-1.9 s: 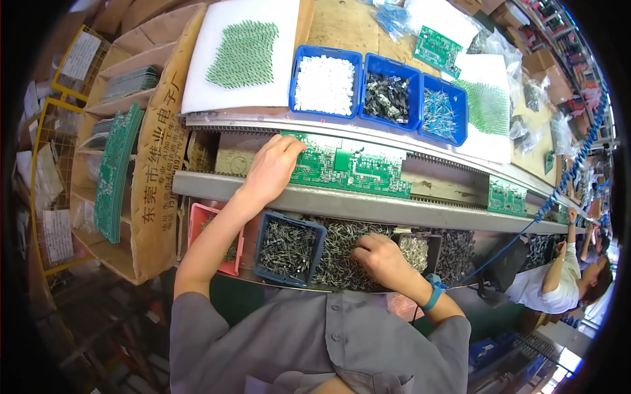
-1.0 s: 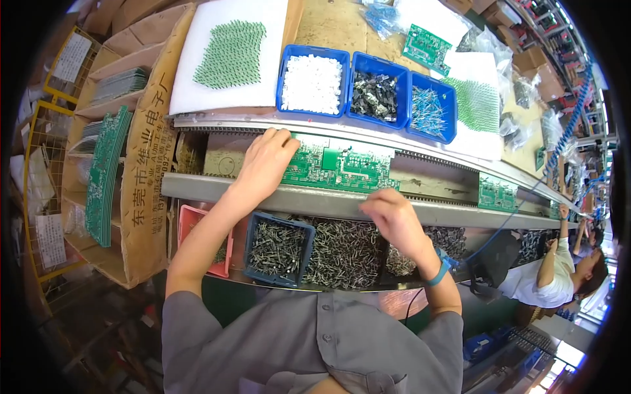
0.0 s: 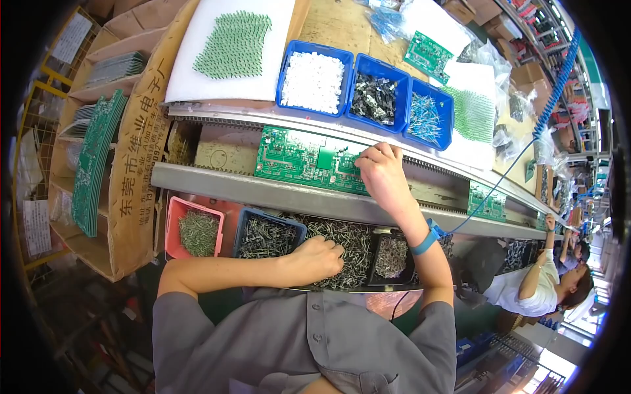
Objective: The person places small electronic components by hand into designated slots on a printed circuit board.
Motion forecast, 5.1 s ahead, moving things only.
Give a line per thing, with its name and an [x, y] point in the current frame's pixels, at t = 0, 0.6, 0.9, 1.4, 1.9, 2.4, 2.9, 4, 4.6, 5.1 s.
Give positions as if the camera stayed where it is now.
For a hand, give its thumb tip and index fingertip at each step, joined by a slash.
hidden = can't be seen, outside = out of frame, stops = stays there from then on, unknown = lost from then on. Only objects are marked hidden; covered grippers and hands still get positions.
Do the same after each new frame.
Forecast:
small black diode: hidden hidden hidden hidden [303, 179] [295, 144] [296, 142] hidden hidden hidden
small black diode: hidden hidden hidden hidden hidden hidden hidden [350, 210] [352, 162] [348, 162]
left hand: [329, 265]/[327, 264] [330, 270]/[331, 268] [332, 271]/[332, 268] [322, 261]/[319, 257] [296, 182]/[300, 177] [282, 152]/[291, 142] [281, 152]/[293, 138] [286, 147]/[299, 139] [322, 269]/[328, 264] [325, 271]/[320, 269]
right hand: [364, 169]/[358, 167] [363, 168]/[362, 163] [361, 174]/[359, 158] [342, 265]/[341, 262] [341, 271]/[338, 267] [342, 268]/[339, 266] [343, 266]/[339, 261] [356, 217]/[353, 212] [358, 165]/[355, 162] [354, 167]/[351, 162]

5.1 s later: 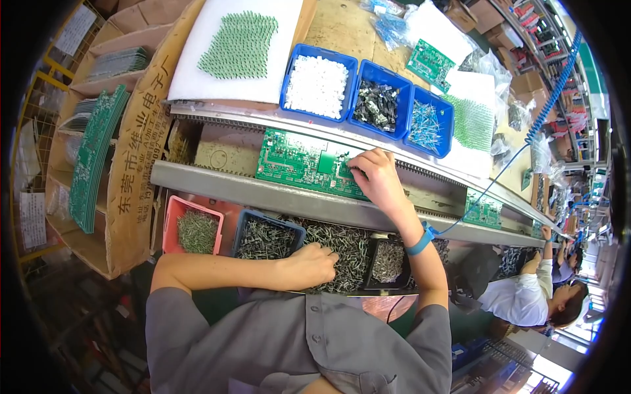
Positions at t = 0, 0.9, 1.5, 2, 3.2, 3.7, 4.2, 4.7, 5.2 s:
small black diode: hidden [312, 190] [300, 149] [302, 150] hidden hidden hidden hidden hidden
left hand: [321, 274]/[317, 272] [303, 192]/[308, 188] [288, 155]/[297, 147] [287, 157]/[298, 147] [269, 246]/[273, 236] [267, 247]/[274, 241] [265, 249]/[272, 242] [262, 253]/[275, 242] [280, 249]/[282, 242]
right hand: [353, 171]/[351, 167] [336, 268]/[332, 265] [334, 268]/[331, 264] [335, 268]/[332, 263] [360, 180]/[357, 175] [354, 169]/[350, 166] [353, 170]/[350, 167] [353, 170]/[352, 164] [336, 211]/[335, 197]

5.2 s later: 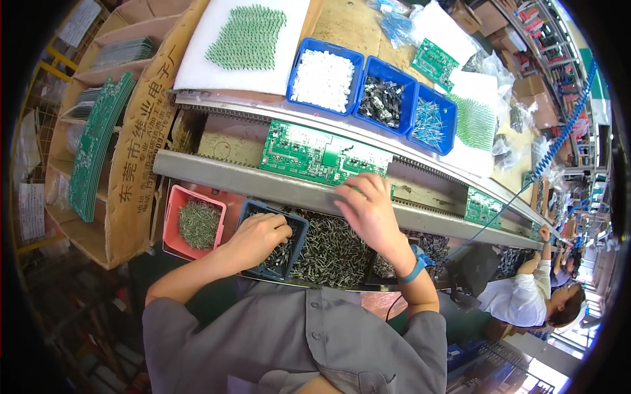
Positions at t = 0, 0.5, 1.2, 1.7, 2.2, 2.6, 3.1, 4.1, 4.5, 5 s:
small dark component with wire leads: hidden [292, 173] [313, 146] [312, 146] [314, 148] [314, 151] stops
left hand: [282, 241]/[284, 235] [286, 174]/[288, 166] [306, 149]/[310, 143] [305, 148]/[310, 143] [305, 149]/[312, 146] [305, 151]/[312, 149] stops
right hand: [340, 204]/[339, 190] [275, 257]/[274, 250] [267, 248]/[267, 243] [268, 252]/[268, 247] [269, 252]/[269, 248] [269, 256]/[270, 253] [315, 248]/[307, 238] [384, 169]/[383, 163] stops

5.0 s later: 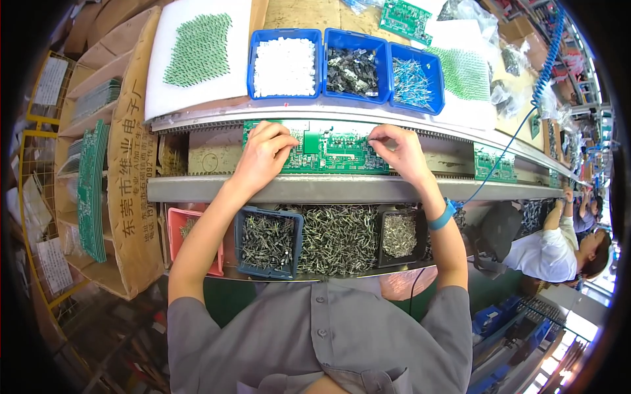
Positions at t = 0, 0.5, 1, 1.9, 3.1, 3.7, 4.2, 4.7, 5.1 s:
small silver component: hidden hidden hidden hidden [402, 231] [363, 164] [350, 160] hidden hidden

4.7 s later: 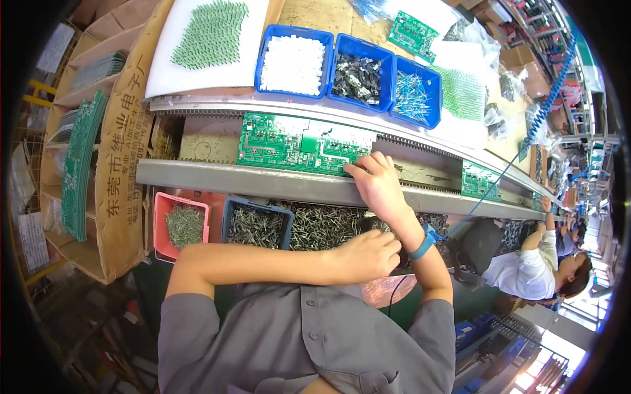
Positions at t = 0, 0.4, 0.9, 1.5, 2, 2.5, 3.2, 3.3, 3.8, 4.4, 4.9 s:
small silver component: hidden hidden hidden hidden hidden [389, 211] [272, 156] [269, 155] [268, 156] hidden hidden
left hand: [383, 262]/[381, 257] [337, 171]/[338, 167] [332, 165]/[331, 162] [321, 170]/[326, 163] [321, 179]/[330, 165] [374, 247]/[376, 242] [393, 243]/[396, 237] [392, 244]/[394, 238] [403, 245]/[404, 237] [404, 250]/[405, 244] [264, 169]/[268, 164]
right hand: [357, 178]/[348, 168] [384, 225]/[384, 218] [383, 247]/[382, 238] [389, 244]/[386, 238] [394, 245]/[390, 238] [395, 218]/[394, 210] [282, 157]/[278, 157] [279, 157]/[275, 156] [280, 157]/[274, 157] [322, 172]/[304, 156] [424, 250]/[431, 239]

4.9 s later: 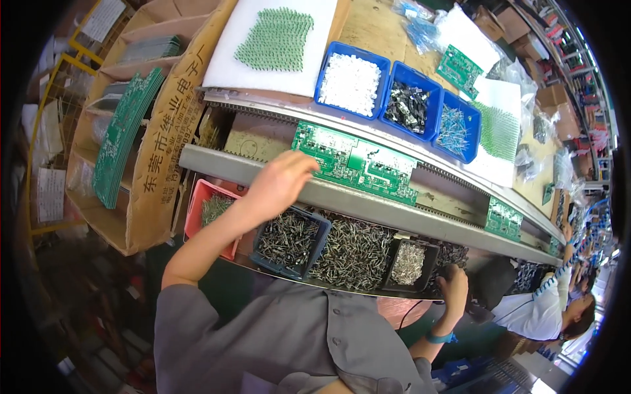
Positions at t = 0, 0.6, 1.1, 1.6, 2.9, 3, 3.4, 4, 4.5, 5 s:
small silver component: [317, 170] [309, 162] [305, 162] hidden hidden hidden hidden hidden hidden hidden
small black component: hidden hidden hidden [454, 245] [408, 191] [408, 191] [408, 190] [407, 190] hidden hidden
small thin-leaded resistor: hidden hidden hidden hidden hidden hidden hidden hidden [211, 217] [340, 199]
left hand: [310, 176]/[314, 172] [301, 165]/[305, 161] [290, 172]/[301, 164] [285, 179]/[300, 161] [215, 227]/[216, 220] [214, 227]/[216, 221] [213, 224]/[215, 220] [207, 219]/[210, 215] [202, 220]/[204, 216] [330, 200]/[333, 196]
right hand: [441, 278]/[449, 269] [437, 277]/[442, 273] [442, 275]/[445, 273] [453, 248]/[456, 242] [410, 196]/[410, 190] unknown

